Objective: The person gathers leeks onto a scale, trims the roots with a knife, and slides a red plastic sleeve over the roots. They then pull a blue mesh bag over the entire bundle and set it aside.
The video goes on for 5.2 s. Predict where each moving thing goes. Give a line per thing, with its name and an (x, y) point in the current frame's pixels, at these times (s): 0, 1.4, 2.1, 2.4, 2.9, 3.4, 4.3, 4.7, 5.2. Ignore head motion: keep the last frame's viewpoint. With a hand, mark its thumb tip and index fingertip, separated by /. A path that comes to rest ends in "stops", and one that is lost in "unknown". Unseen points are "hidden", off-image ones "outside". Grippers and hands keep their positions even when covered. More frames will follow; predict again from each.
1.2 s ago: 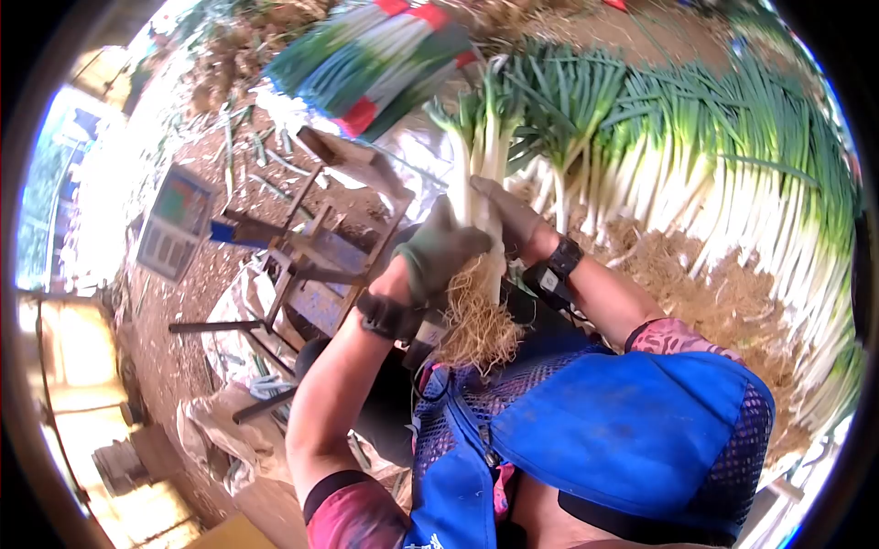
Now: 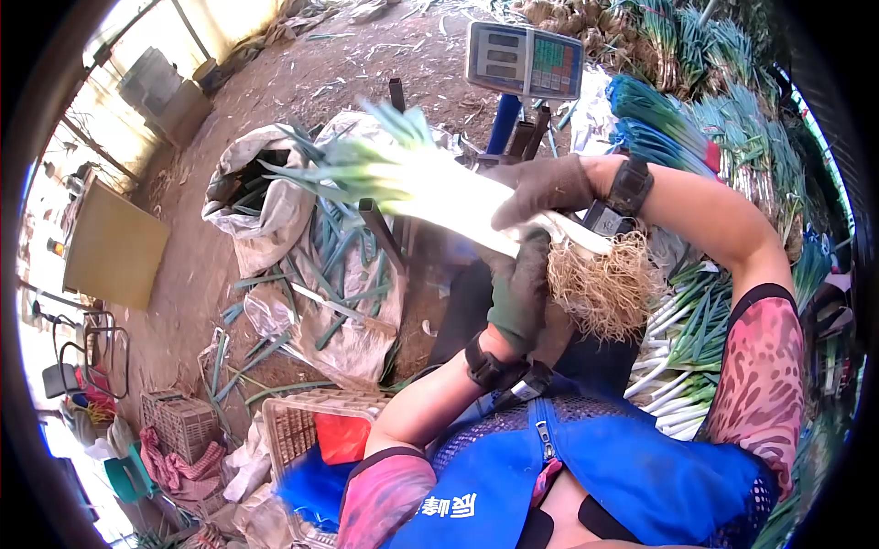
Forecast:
bunch of leeks: (460, 200) (384, 107) (483, 169) (489, 178) (512, 182) (488, 193) (496, 197) (497, 198) (504, 193)
left hand: (545, 241)/(544, 219) (644, 194)/(599, 119) (609, 171)/(593, 169) (598, 171)/(602, 179) (502, 200)/(512, 214) (442, 222)/(447, 220) (453, 230)/(462, 235) (450, 243)/(460, 246) (471, 228)/(470, 205)
right hand: (501, 231)/(482, 209) (506, 164)/(407, 39) (589, 169)/(562, 143) (597, 156)/(586, 132) (604, 230)/(602, 206) (558, 225)/(561, 206) (577, 217)/(582, 214) (604, 215)/(606, 217) (589, 246)/(592, 246)

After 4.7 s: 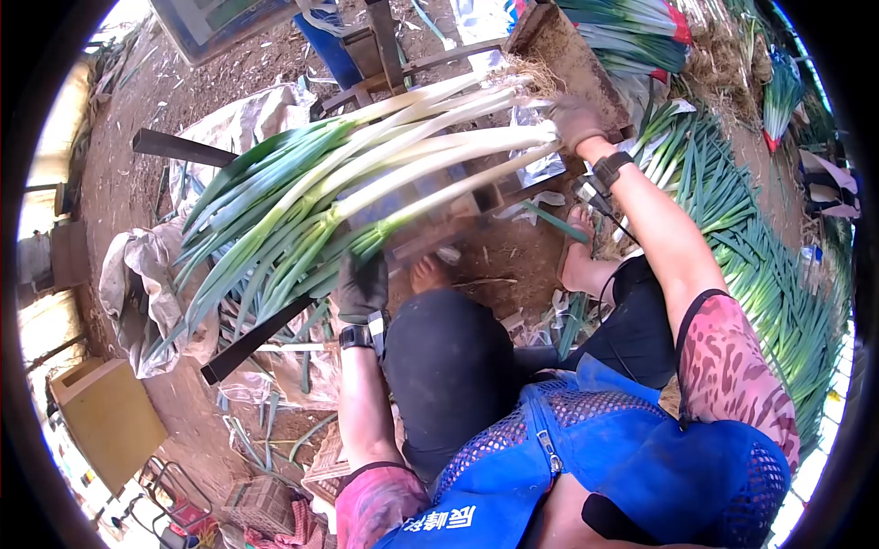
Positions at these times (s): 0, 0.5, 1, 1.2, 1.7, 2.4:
bunch of leeks: (371, 158) (373, 157) (355, 139) (348, 147) (384, 142) (368, 138)
left hand: (346, 253)/(361, 243) (357, 229)/(336, 202) (311, 156)/(307, 128) (299, 158)/(305, 129) (397, 214)/(403, 184) (371, 177)/(366, 153)
right hand: (542, 104)/(547, 104) (540, 176)/(544, 168) (479, 176)/(470, 169) (481, 181)/(468, 175) (502, 194)/(495, 176) (480, 116)/(467, 90)

